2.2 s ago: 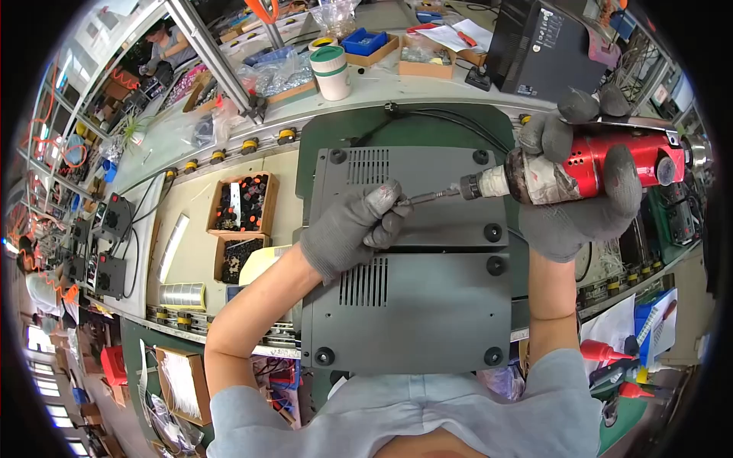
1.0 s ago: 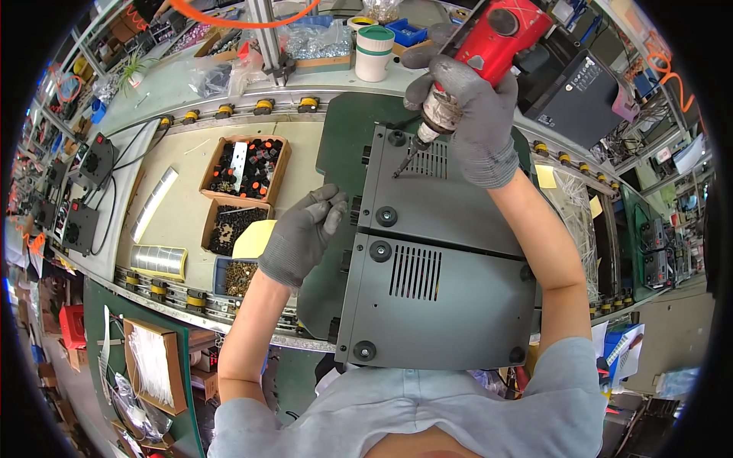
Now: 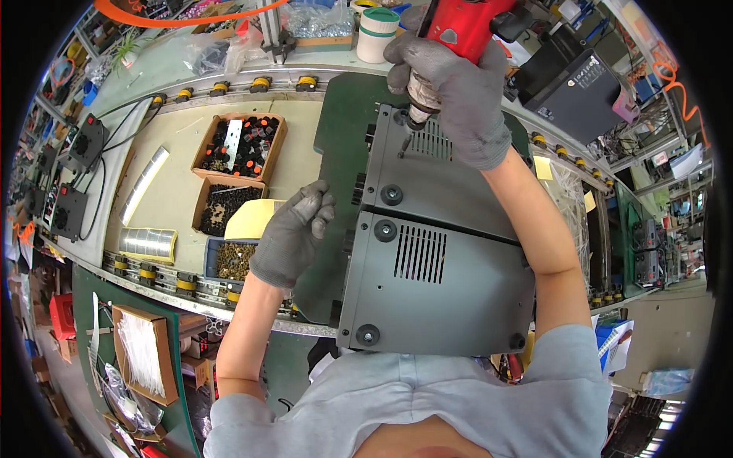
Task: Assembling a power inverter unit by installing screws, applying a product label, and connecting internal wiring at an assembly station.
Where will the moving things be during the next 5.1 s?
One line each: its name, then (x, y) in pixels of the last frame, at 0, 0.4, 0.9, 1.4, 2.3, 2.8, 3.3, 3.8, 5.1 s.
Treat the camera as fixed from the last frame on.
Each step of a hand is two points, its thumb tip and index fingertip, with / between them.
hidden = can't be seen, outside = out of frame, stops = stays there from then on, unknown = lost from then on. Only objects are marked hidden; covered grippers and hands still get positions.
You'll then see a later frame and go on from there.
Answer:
red pneumatic screwdriver: (444, 52) (447, 46) (635, 107) (671, 261) (650, 237) (648, 203) (623, 165) (607, 146) (669, 309)
left hand: (308, 193)/(324, 185) (321, 200)/(335, 184) (388, 190)/(411, 211) (488, 221)/(486, 245) (487, 206)/(485, 228) (481, 209)/(482, 219) (468, 228)/(476, 224) (482, 229)/(485, 234) (438, 248)/(449, 275)
right hand: (406, 49)/(410, 17) (403, 49)/(405, 28) (658, 93)/(620, 32) (695, 269)/(703, 192) (672, 229)/(672, 169) (635, 181)/(627, 149) (610, 153)/(606, 140) (589, 140)/(587, 121) unknown

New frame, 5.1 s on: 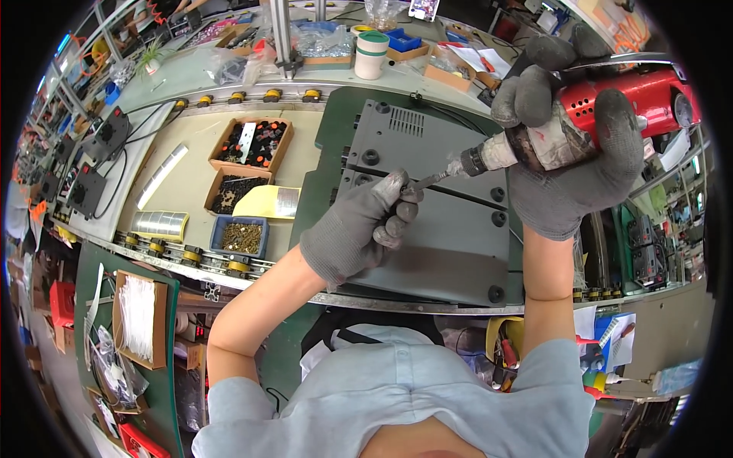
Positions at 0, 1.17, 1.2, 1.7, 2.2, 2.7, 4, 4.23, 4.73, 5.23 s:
red pneumatic screwdriver: (573, 124) (504, 103) (499, 104) (434, 114) (396, 111) (398, 116) (611, 214) (613, 223) (595, 212) (590, 214)
left hand: (395, 169)/(409, 197) (347, 170)/(369, 182) (347, 170)/(370, 181) (293, 212)/(308, 200) (285, 217)/(308, 214) (291, 220)/(312, 211) (461, 219)/(463, 242) (462, 206)/(468, 216) (445, 221)/(459, 212) (453, 222)/(458, 215)
right hand: (629, 127)/(576, 31) (523, 109)/(477, 18) (524, 117)/(482, 19) (393, 127)/(380, 79) (341, 141)/(350, 99) (342, 154)/(332, 103) (643, 229)/(634, 160) (627, 235)/(623, 175) (573, 212)/(570, 163) (579, 223)/(575, 170)

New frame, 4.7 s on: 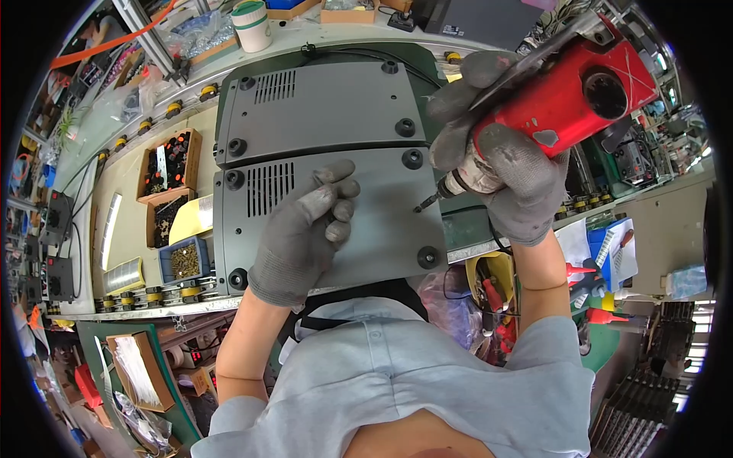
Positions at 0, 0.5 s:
right hand: (487, 134)/(472, 55) (504, 151)/(482, 63)

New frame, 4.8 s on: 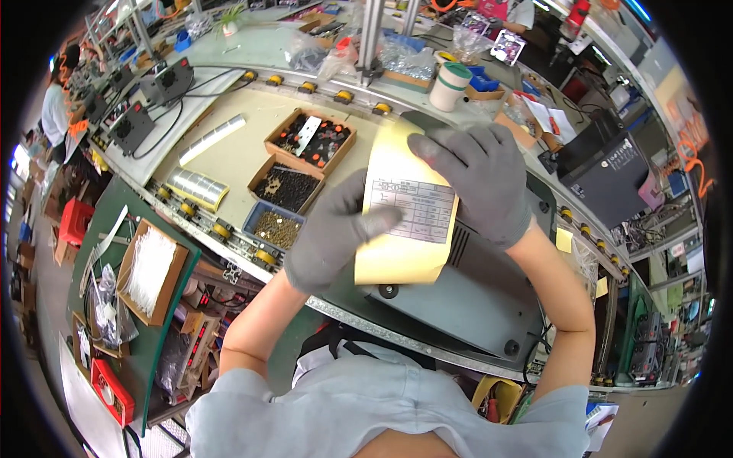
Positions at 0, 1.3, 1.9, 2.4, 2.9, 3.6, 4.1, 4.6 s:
silver product label: (410, 210) (513, 259) (485, 156) (471, 188) (491, 201) (494, 199) (496, 195) (497, 193)
yellow label backing sheet: (404, 204) (508, 303) (489, 218) (511, 210) (528, 220) (530, 218) (535, 213) (601, 253)
left hand: (399, 218)/(406, 182) (524, 285)/(535, 262) (486, 177)/(479, 186) (426, 179)/(429, 168) (439, 181)/(439, 170) (459, 194)/(465, 170) (486, 228)/(496, 180) (550, 239)/(544, 248)
right hand: (444, 170)/(413, 146) (525, 279)/(546, 263) (511, 173)/(499, 169) (492, 174)/(490, 182) (508, 187)/(510, 199) (509, 187)/(520, 201) (522, 179)/(533, 198) (619, 237)/(632, 225)

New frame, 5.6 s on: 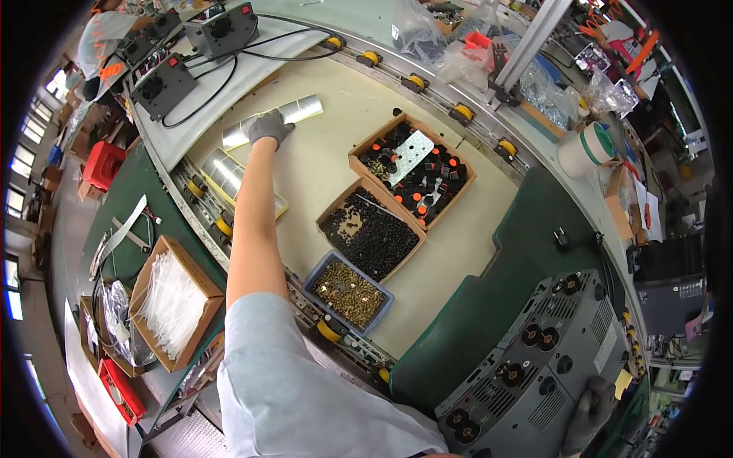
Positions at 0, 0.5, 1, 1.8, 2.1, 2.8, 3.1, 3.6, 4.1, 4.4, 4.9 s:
long strip of silver labels: (273, 120) (410, 185) (551, 447) outside outside outside outside (373, 346) (413, 214) stops
silver product label: hidden hidden (615, 407) outside outside outside outside (573, 455) outside outside outside
left hand: (294, 127)/(279, 117) (366, 161)/(382, 147) outside/(544, 454) outside outside outside outside (405, 315)/(411, 301) outside/(485, 452) outside outside
right hand: (589, 397)/(591, 386) (600, 393)/(603, 376) (566, 457)/(593, 416) outside outside outside outside (592, 457)/(590, 443) outside/(574, 457) outside outside/(590, 455)

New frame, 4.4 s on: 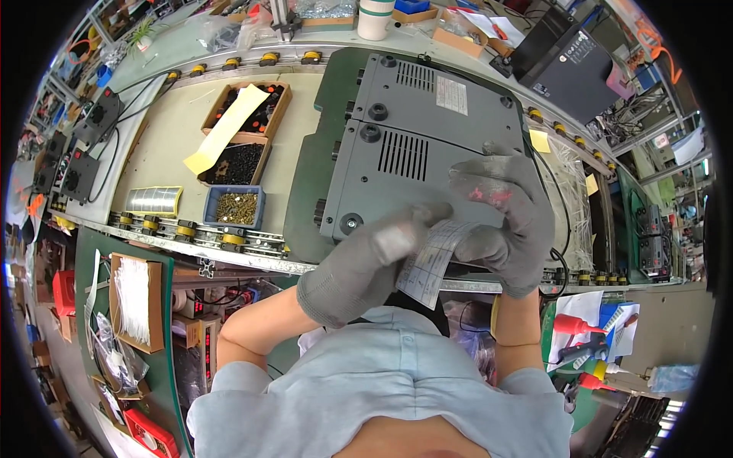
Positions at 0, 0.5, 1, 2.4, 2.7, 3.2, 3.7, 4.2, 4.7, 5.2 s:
grey power inverter case: (441, 105) (441, 105) (441, 105) (441, 105) (441, 105) (441, 105) (441, 105) (441, 105) (431, 117) (461, 93)
silver product label: (451, 94) (451, 94) (451, 94) (451, 94) (451, 94) (451, 94) (451, 94) (451, 94) (431, 103) hidden
silver product label: (433, 261) (423, 232) (410, 178) (452, 184) (452, 185) (451, 183) stops
left hand: (404, 212)/(446, 217) (404, 236)/(395, 175) (356, 184)/(338, 139) (365, 194)/(362, 164) (367, 195)/(362, 164) (401, 207)/(400, 164) (428, 239)/(435, 179) (499, 298)/(524, 244) (338, 121)/(351, 98) (390, 36)/(404, 48)
right hand: (447, 249)/(471, 184) (571, 217)/(533, 173) (429, 180)/(445, 146) (469, 182)/(481, 160) (468, 182)/(482, 160) (467, 181)/(481, 157) (519, 181)/(537, 168) (566, 228)/(567, 218) (515, 124)/(484, 131) (547, 135)/(526, 124)

